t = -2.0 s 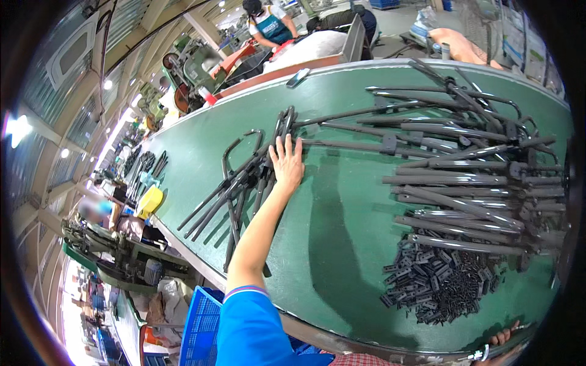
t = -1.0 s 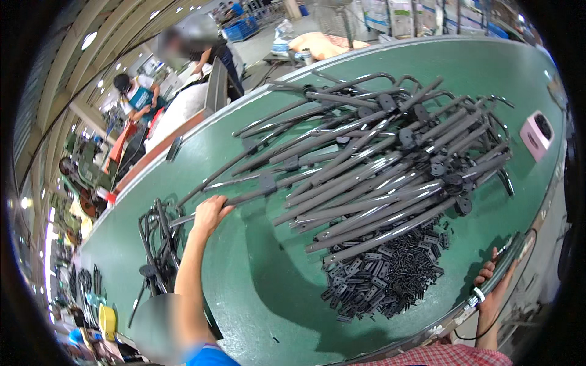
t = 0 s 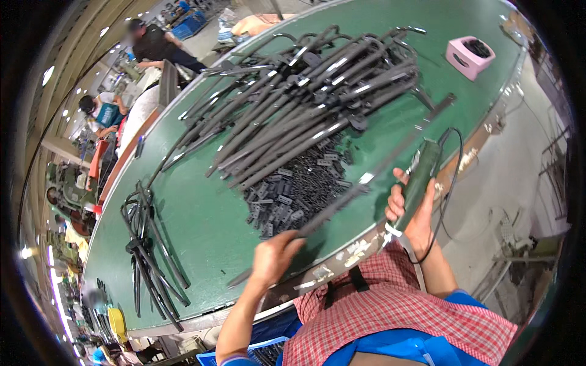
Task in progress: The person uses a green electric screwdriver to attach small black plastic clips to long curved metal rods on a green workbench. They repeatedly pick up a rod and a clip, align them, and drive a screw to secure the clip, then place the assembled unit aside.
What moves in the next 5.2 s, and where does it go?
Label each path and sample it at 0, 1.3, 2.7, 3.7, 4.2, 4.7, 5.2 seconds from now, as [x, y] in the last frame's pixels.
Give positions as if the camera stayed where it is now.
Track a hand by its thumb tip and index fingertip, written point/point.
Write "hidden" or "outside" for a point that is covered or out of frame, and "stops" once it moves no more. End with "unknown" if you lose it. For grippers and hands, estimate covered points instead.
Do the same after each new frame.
green electric screwdriver: [417, 185] [409, 192] [405, 189] [404, 185] [403, 186] [412, 189] [437, 205]
curved dark metal rod: [357, 188] [362, 184] [362, 184] [362, 184] [362, 184] [370, 195] [377, 194]
curved dark metal rod: hidden [145, 194] [305, 99] stops
curved dark metal rod: [190, 134] [190, 134] [150, 153] [344, 106] [366, 131] [376, 154] [376, 154]
left hand: [298, 243]/[294, 235] [145, 225]/[140, 232] [141, 168]/[133, 176] [313, 135]/[305, 124] [338, 153]/[333, 155] [324, 232]/[323, 213] [328, 238]/[329, 220]
right hand: [434, 177]/[395, 171] [426, 181]/[396, 173] [420, 179]/[394, 172] [420, 174]/[389, 168] [421, 175]/[390, 166] [435, 185]/[402, 167] [456, 199]/[420, 180]

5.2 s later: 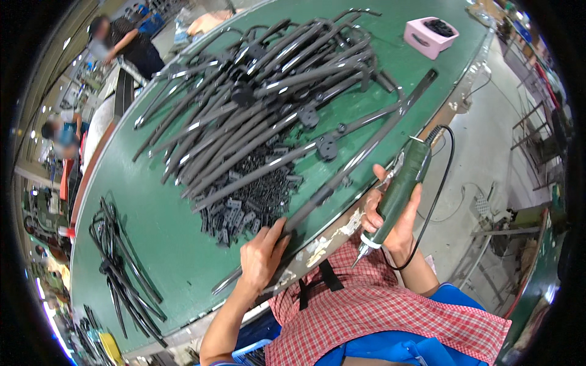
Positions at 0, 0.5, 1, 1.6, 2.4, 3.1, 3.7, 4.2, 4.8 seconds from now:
green electric screwdriver: [399, 190] [352, 194] [364, 190] [365, 157] [336, 201] [334, 205] [376, 156] [358, 174] [369, 165]
curved dark metal rod: [331, 186] [321, 193] stops
small black screw: hidden hidden hidden hidden hidden hidden [272, 194] [268, 207] [282, 225]
left hand: [286, 239]/[283, 220] [277, 217]/[274, 205] [267, 194]/[264, 185] [261, 193]/[275, 195] [356, 87]/[348, 53] [270, 197]/[264, 193] [266, 196]/[271, 196] [271, 207]/[280, 201] [275, 214]/[282, 206]
right hand: [421, 182]/[377, 166] [372, 180]/[331, 170] [390, 181]/[335, 171] [418, 161]/[339, 114] [349, 190]/[313, 190] [346, 197]/[310, 193] [431, 166]/[348, 112] [420, 203]/[340, 118] [409, 156]/[358, 129]

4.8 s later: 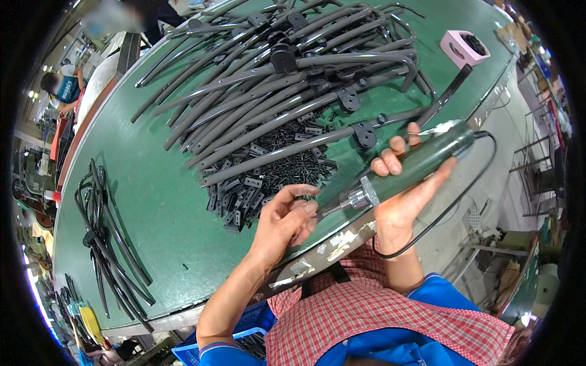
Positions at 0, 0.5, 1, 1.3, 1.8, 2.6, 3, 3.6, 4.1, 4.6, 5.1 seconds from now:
green electric screwdriver: [417, 165] [393, 178] [407, 169] [421, 167] [428, 178] [379, 191] [376, 192] [376, 191] [387, 213] [291, 270] [296, 194]
curved dark metal rod: [364, 179] [364, 179] [364, 179] [364, 179] [364, 179] [364, 179] [364, 179] [364, 179] [332, 201] [309, 215] [292, 227]
small black screw: [316, 215] [315, 233] [313, 250] hidden hidden [322, 273] [324, 269] [324, 270] [278, 252] hidden hidden
left hand: [309, 202]/[314, 193] [321, 167]/[325, 156] [322, 257]/[321, 229] [317, 251]/[313, 240] [321, 265]/[321, 241] [267, 230]/[272, 214] [273, 193]/[274, 184] [275, 242]/[270, 226] [290, 242]/[283, 227] [292, 243]/[287, 228] [290, 241]/[282, 229]
right hand: [455, 164]/[414, 126] [425, 169]/[381, 147] [442, 157]/[397, 131] [466, 161]/[416, 118] [480, 175]/[416, 123] [410, 176]/[362, 161] [407, 176]/[360, 162] [407, 173]/[360, 161] [450, 243]/[344, 151] [268, 288]/[249, 219] [316, 234]/[264, 166]

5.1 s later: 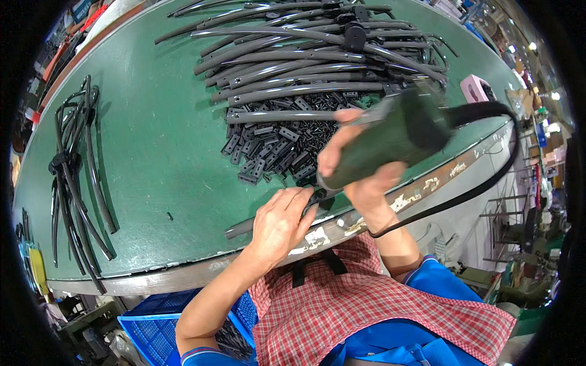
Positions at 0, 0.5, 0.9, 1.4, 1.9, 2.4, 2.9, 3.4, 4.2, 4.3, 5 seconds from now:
green electric screwdriver: [386, 140] [428, 151] [422, 150] [412, 151] [432, 161] [385, 197] [438, 177] [424, 172] [463, 206] [457, 203] [403, 178]
curved dark metal rod: [341, 184] [345, 180] [345, 180] [345, 180] [341, 184] [332, 190] [364, 121] [118, 109] stops
curved dark metal rod: [330, 116] [330, 116] [330, 116] [330, 116] [330, 116] [330, 116] [330, 116] [330, 116] [440, 161] [433, 156] [412, 163]
small black plastic clip: [316, 197] [317, 195] [317, 195] [317, 195] [314, 202] [308, 207] [263, 190] hidden hidden hidden hidden
small black screw: hidden hidden [292, 175] [290, 184] [311, 202] hidden hidden hidden hidden hidden hidden
left hand: [312, 208]/[309, 191] [310, 199]/[307, 182] [287, 178]/[293, 174] [284, 183]/[294, 177] [307, 215]/[304, 194] [306, 217]/[305, 199] [237, 211]/[236, 185] [174, 139]/[172, 124] [323, 197]/[323, 178] [319, 199]/[320, 180] [332, 151]/[330, 145]
right hand: [415, 173]/[340, 112] [473, 176]/[411, 98] [470, 176]/[408, 94] [464, 181]/[406, 95] [479, 202]/[385, 105] [375, 212]/[301, 165] [464, 180]/[426, 155] [444, 171]/[420, 155] [478, 212]/[460, 186] [473, 207]/[450, 178] [429, 170]/[381, 147]

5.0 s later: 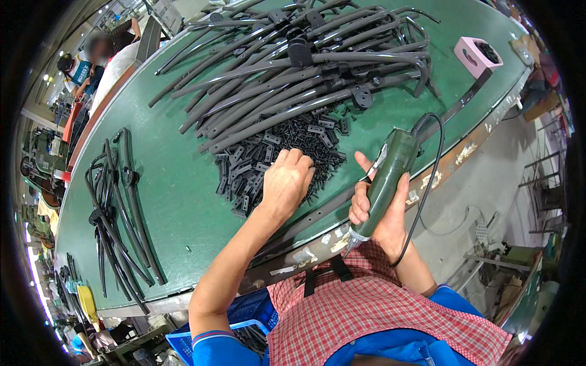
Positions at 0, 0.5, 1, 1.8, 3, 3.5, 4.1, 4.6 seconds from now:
green electric screwdriver: [384, 184] [383, 183] [450, 191] [442, 186] [416, 176] [414, 178] [425, 175] [378, 198]
curved dark metal rod: [363, 186] [363, 186] [363, 186] [363, 186] [363, 186] [363, 186] [377, 173] [356, 185]
small black plastic clip: hidden hidden hidden hidden hidden [315, 139] [312, 216] [318, 217]
small black screw: hidden [304, 159] [320, 198] [322, 205] [337, 234] [336, 238] hidden hidden
left hand: [311, 171]/[308, 165] [303, 164]/[296, 170] [317, 189]/[318, 175] [319, 189]/[333, 187] [318, 156]/[315, 160] [317, 143]/[310, 136] [319, 221]/[311, 210] [322, 220]/[314, 210]
right hand: [412, 169]/[357, 156] [412, 167]/[356, 158] [488, 243]/[446, 125] [488, 218]/[451, 130] [446, 170]/[407, 147] [445, 170]/[404, 147] [465, 175]/[414, 136] [375, 252]/[319, 146]

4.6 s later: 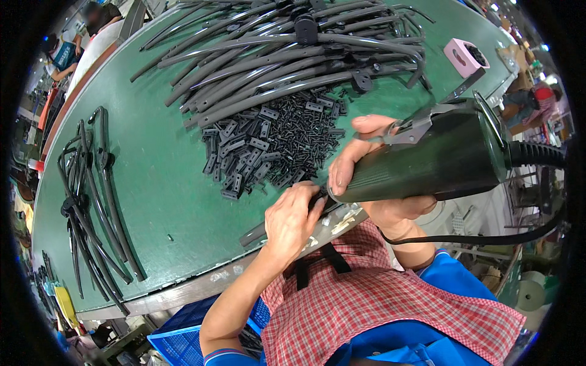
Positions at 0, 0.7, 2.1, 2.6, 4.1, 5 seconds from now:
green electric screwdriver: [421, 160] [394, 140] [411, 164] [416, 140] [448, 172] [436, 137]
curved dark metal rod: [362, 163] [359, 161] [359, 161] [359, 161] [373, 163] [387, 143]
small black plastic clip: [318, 198] [329, 186] hidden hidden [316, 195] [328, 184]
small black screw: hidden hidden [294, 173] [297, 182] [343, 193] hidden
left hand: [321, 201]/[314, 191] [308, 189]/[303, 172] [282, 172]/[292, 170] [287, 176]/[296, 174] [307, 209]/[298, 196] [307, 208]/[298, 193]
right hand: [435, 209]/[344, 113] [421, 121]/[373, 114] [450, 218]/[378, 99] [468, 164]/[411, 88] [484, 215]/[415, 114] [473, 141]/[426, 101]

